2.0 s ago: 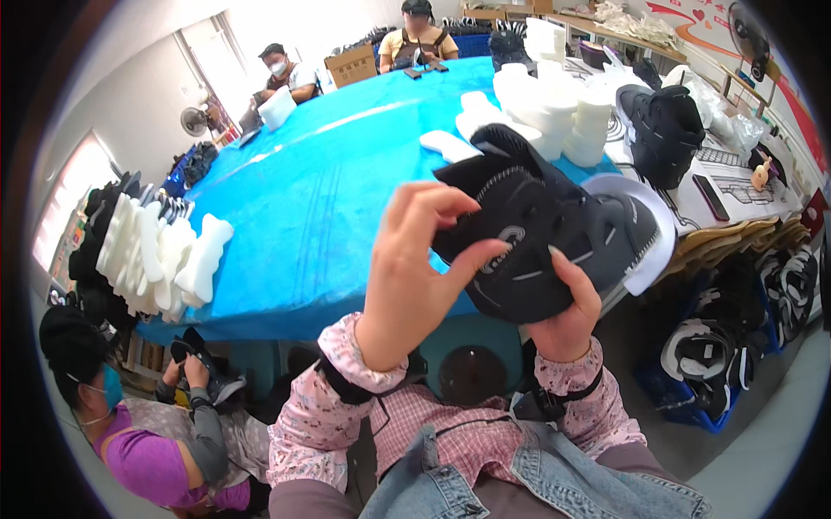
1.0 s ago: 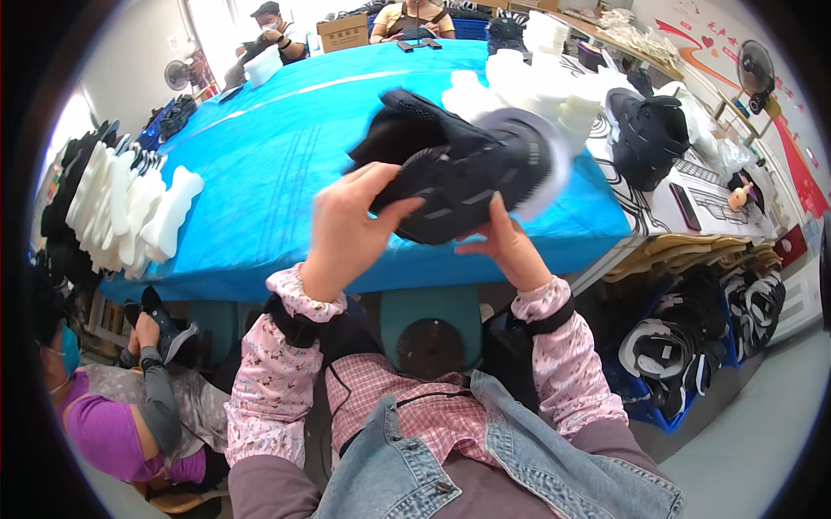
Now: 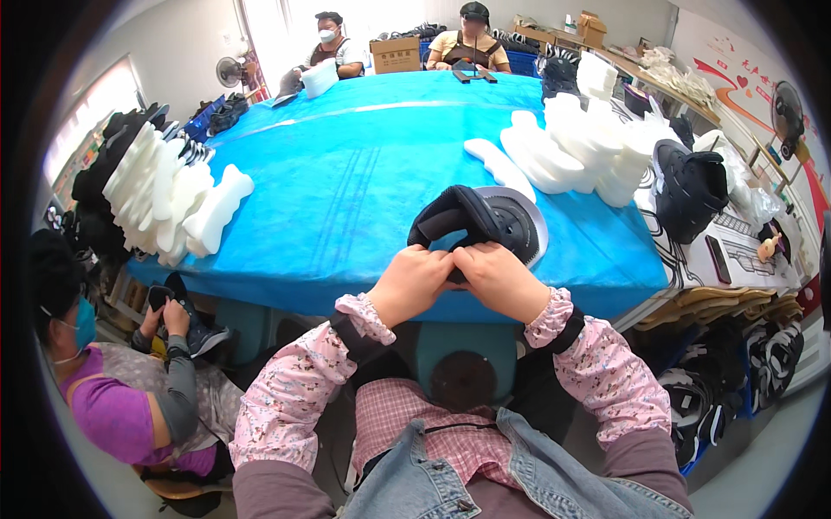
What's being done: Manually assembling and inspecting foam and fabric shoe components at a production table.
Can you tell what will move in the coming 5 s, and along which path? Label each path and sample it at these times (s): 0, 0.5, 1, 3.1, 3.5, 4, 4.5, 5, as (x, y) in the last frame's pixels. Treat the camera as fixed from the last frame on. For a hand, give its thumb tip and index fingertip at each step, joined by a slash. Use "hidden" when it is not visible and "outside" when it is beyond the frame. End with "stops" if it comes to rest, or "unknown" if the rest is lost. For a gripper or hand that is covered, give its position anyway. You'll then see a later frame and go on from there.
black shoe upper with white toe edge: (475, 227) (484, 233) (479, 229) (496, 435) (466, 452) (436, 413) (425, 423) (393, 420)
left hand: (452, 281)/(448, 264) (436, 277)/(434, 275) (416, 266)/(413, 263) (490, 401)/(484, 374) (451, 421)/(443, 412) (319, 373)/(355, 377) (308, 404)/(355, 387) (273, 407)/(309, 379)
right hand: (461, 276)/(461, 263) (458, 283)/(458, 283) (455, 287)/(450, 280) (538, 378)/(522, 376) (491, 398)/(487, 395) (513, 467)/(493, 439) (429, 447)/(414, 432) (466, 415)/(481, 378)

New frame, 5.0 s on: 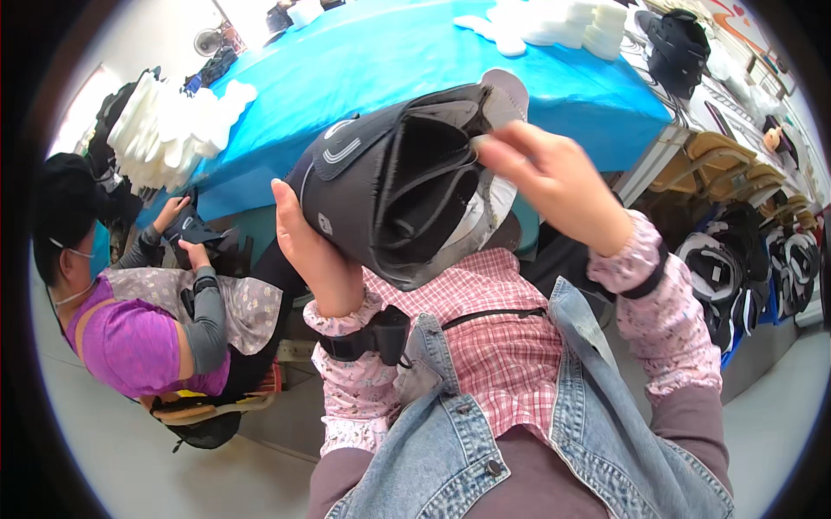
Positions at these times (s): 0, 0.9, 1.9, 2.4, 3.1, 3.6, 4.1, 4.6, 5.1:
black shoe upper with white toe edge: (405, 182) (479, 283) (494, 289) (504, 296) (506, 299) (502, 301) (469, 249) (469, 281) (467, 289)
left hand: (274, 187)/(316, 160) (436, 177)/(448, 179) unknown
right hand: (483, 153)/(494, 140) (512, 172)/(504, 147) (482, 171)/(507, 155) (492, 187)/(497, 157) (509, 194)/(526, 181) (499, 190)/(502, 169) (530, 207)/(538, 209) (537, 241)/(551, 245) (530, 260)/(548, 258)

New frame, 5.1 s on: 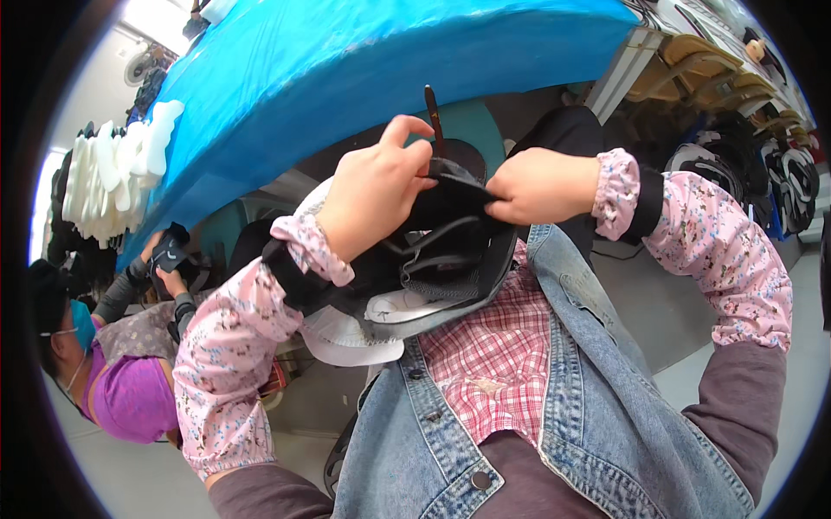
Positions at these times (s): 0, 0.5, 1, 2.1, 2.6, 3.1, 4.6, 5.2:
black shoe upper with white toe edge: (422, 259) (424, 267) (432, 270) (441, 245) (440, 244) (443, 244) (444, 247) (439, 239)
left hand: (429, 175)/(419, 163) (442, 180)/(423, 170) (470, 193)/(455, 178) (449, 198)/(448, 193) (475, 231)/(474, 224) (463, 180)/(446, 171) (434, 204)/(435, 199) (425, 164)/(414, 158)
right hand: (494, 210)/(518, 202) (504, 221)/(524, 215) (489, 213)/(523, 199) (489, 209)/(514, 178) (487, 217)/(519, 191) (485, 218)/(528, 195) (476, 202)/(521, 188) (468, 193)/(494, 169)

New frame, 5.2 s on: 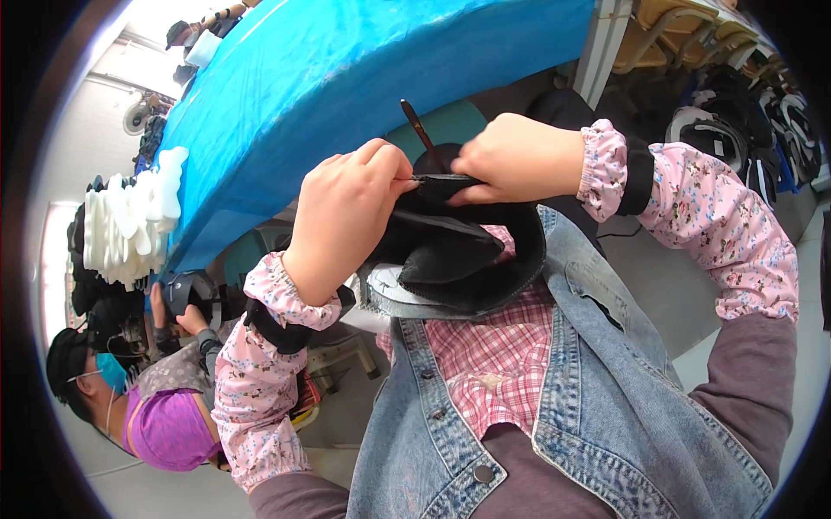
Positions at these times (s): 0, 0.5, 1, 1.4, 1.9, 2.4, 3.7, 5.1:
black shoe upper with white toe edge: (435, 247) (445, 230) (444, 224) (449, 234) (459, 233) (436, 137) (460, 241) (455, 240)
left hand: (410, 178)/(397, 174) (446, 203)/(414, 191) (437, 200)/(425, 181) (417, 195)/(399, 186) (396, 179)/(372, 166) (219, 127)/(217, 106) (392, 254)/(380, 245) (381, 261)/(378, 235)
right hand: (458, 198)/(482, 170) (462, 191)/(471, 165) (471, 194)/(468, 167) (468, 204)/(458, 178) (453, 182)/(488, 176) (487, 116)/(489, 116) (430, 234)/(430, 218) (520, 147)/(500, 142)

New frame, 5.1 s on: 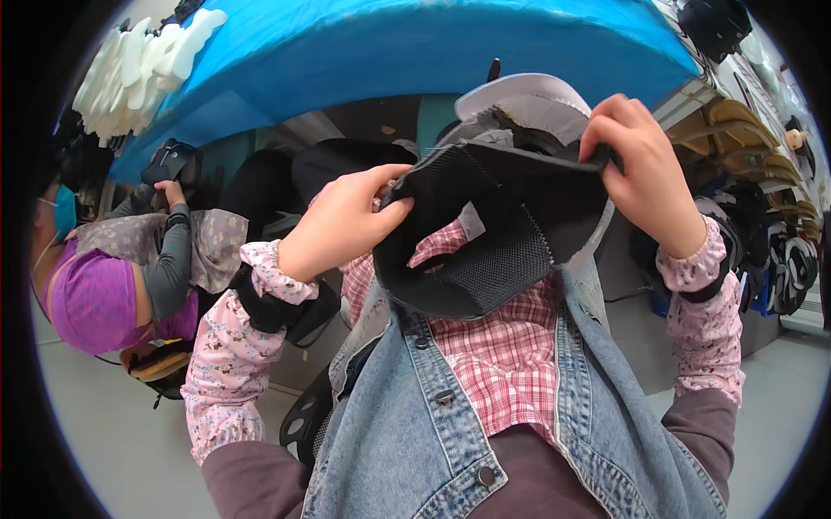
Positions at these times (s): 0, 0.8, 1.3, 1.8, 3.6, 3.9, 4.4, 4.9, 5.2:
black shoe upper with white toe edge: (500, 208) (498, 201) (499, 194) (502, 202) (418, 1) outside outside outside outside
left hand: (408, 197)/(411, 171) (422, 214)/(423, 207) (426, 218)/(432, 211) (416, 235)/(428, 220) outside outside outside (420, 19)/outside (419, 21)/outside
right hand: (600, 156)/(588, 143) (518, 168)/(530, 142) (505, 140)/(527, 116) (499, 141)/(523, 114) outside unknown

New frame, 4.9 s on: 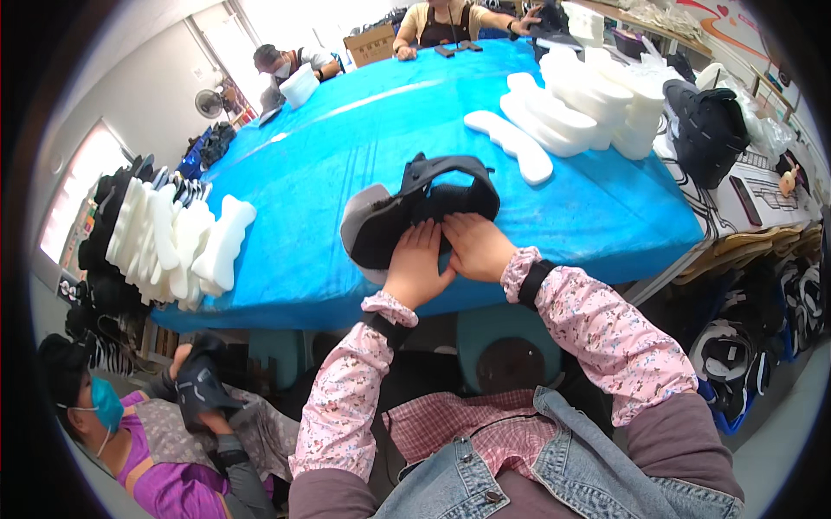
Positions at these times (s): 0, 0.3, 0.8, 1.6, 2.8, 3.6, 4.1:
black shoe upper with white toe edge: (415, 214) (422, 212) (427, 211) (421, 182) (466, 172) (517, 179) (529, 176)
left hand: (450, 259)/(437, 220) (449, 261)/(434, 223) (465, 241)/(458, 211) (378, 203)/(386, 182) (464, 257)/(457, 217) (477, 224)/(477, 208) (500, 228)/(490, 203)
right hand: (453, 250)/(448, 221) (458, 243)/(464, 208) (467, 249)/(473, 212) (445, 255)/(447, 216) (483, 242)/(478, 209) (503, 219)/(495, 201) (522, 207)/(521, 187)

